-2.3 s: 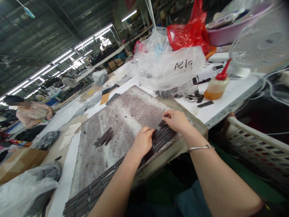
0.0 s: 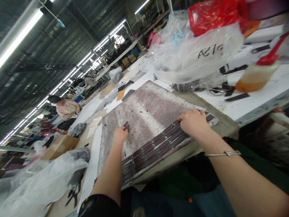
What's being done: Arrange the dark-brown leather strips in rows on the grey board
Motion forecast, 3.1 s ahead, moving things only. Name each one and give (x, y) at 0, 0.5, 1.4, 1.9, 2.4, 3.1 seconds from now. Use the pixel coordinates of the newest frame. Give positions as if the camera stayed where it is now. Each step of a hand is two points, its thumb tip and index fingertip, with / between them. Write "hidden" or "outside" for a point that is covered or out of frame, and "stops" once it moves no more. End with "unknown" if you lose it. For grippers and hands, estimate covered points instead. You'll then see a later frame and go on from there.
dark-brown leather strip: hidden (122, 131) (173, 114) (189, 109) (188, 111) (188, 112)
left hand: (127, 129)/(127, 128) (122, 131)/(123, 132) (169, 118)/(169, 117) (178, 122)/(184, 117) stops
right hand: (182, 121)/(179, 123) (192, 107)/(184, 104) (176, 111)/(174, 106) (197, 104)/(195, 100) (194, 105)/(191, 103) (194, 106)/(192, 103)

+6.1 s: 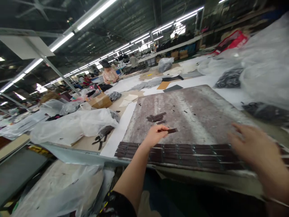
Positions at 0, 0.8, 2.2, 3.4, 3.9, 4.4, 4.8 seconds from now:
dark-brown leather strip: (171, 131) (137, 139) (127, 141) (129, 142) (128, 144) (128, 144) hidden
dark-brown leather strip: (161, 122) (161, 122) (161, 122) (161, 122) (161, 124) (162, 122) (139, 135)
left hand: (168, 132)/(170, 131) (119, 132)/(122, 132) (120, 140)/(122, 141) (124, 140)/(125, 136) (126, 140)/(125, 134) stops
right hand: (220, 134)/(220, 125) (138, 139)/(139, 140) (126, 140)/(128, 141) (129, 143)/(126, 143) (161, 125)/(161, 122) (164, 124)/(165, 123) (137, 135)/(141, 135)

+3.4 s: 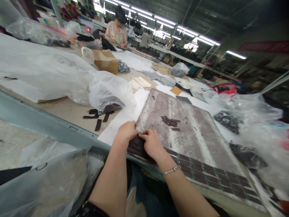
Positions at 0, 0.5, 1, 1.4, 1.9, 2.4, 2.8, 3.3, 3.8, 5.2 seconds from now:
dark-brown leather strip: (175, 130) (175, 130) (175, 129) (158, 135) (147, 138) (146, 137) (146, 138) (148, 138) (149, 142) hidden
dark-brown leather strip: hidden hidden hidden hidden hidden hidden hidden hidden (171, 126) (159, 142)
left hand: (137, 132)/(135, 127) (140, 133)/(136, 124) (140, 134)/(138, 124) (141, 134)/(138, 124) (140, 134)/(138, 124) (142, 134)/(139, 124) (144, 135)/(140, 124) (143, 135)/(140, 124) (151, 138)/(150, 126) (153, 139)/(152, 128)
right hand: (144, 139)/(137, 136) (177, 132)/(175, 129) (177, 131)/(178, 131) (161, 135)/(162, 136) (149, 138)/(151, 138) (147, 138)/(150, 139) (147, 138)/(150, 139) (159, 146)/(152, 140) (174, 130)/(171, 125) (161, 142)/(162, 146)

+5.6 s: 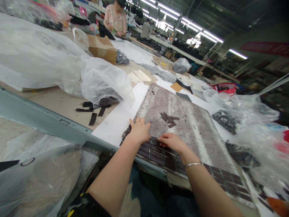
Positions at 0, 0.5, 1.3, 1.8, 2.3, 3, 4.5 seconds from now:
dark-brown leather strip: (172, 125) (172, 125) (172, 125) (172, 125) (172, 125) (175, 127) (169, 144)
left hand: (151, 136)/(150, 125) (154, 136)/(154, 122) (154, 136)/(154, 123) (154, 138)/(158, 128) (175, 127)/(170, 126) (175, 129)/(173, 126) (163, 143)/(163, 143)
right hand: (159, 139)/(160, 143) (160, 140)/(163, 142) (165, 144)/(160, 142) (168, 147)/(161, 143) (199, 141)/(193, 136) (193, 145)/(188, 140) (177, 144)/(173, 145)

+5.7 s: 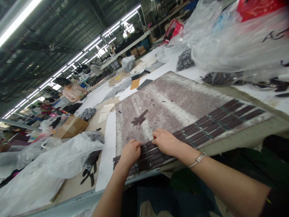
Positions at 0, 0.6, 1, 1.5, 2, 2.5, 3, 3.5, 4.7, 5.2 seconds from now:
dark-brown leather strip: hidden (140, 121) (146, 125) (158, 137) (156, 138) (160, 137) (160, 137) (160, 137) hidden hidden
dark-brown leather strip: hidden hidden (144, 123) (144, 123) (144, 123) (144, 123) (144, 123) (145, 122) (171, 132) (171, 131)
left hand: (137, 145)/(143, 143) (140, 123)/(140, 124) (143, 129)/(144, 128) (148, 145)/(152, 141) (149, 146)/(154, 142) (149, 147)/(156, 140) (146, 131)/(148, 127) (144, 127)/(143, 126) (162, 139)/(166, 135) (162, 139)/(168, 134)
right hand: (156, 143)/(155, 145) (161, 129)/(155, 128) (155, 123)/(153, 125) (162, 131)/(159, 133) (161, 133)/(158, 135) (167, 133)/(163, 135) (168, 136)/(168, 140) (170, 131)/(163, 131) (174, 128)/(172, 128) (174, 126)/(172, 126)

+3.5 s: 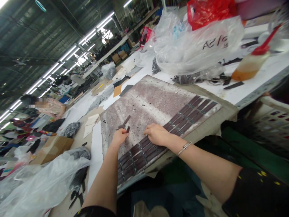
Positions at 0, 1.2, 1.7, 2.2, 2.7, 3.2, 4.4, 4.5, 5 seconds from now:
dark-brown leather strip: (128, 130) (150, 135) (151, 134) (151, 135) (152, 134) (152, 133) (151, 134) stops
left hand: (128, 134)/(127, 134) (143, 143)/(148, 138) (143, 144)/(149, 137) (145, 143)/(149, 137) (145, 146)/(149, 137) (146, 147)/(150, 136) (147, 146)/(151, 136) (147, 147)/(151, 136) (145, 142)/(149, 136)
right hand: (149, 134)/(143, 135) (152, 131)/(151, 131) (152, 129)/(151, 129) (157, 133)/(158, 136) (156, 130)/(157, 131) (156, 132)/(156, 131) (154, 129)/(154, 130) (154, 129)/(154, 130) (156, 133)/(155, 136)

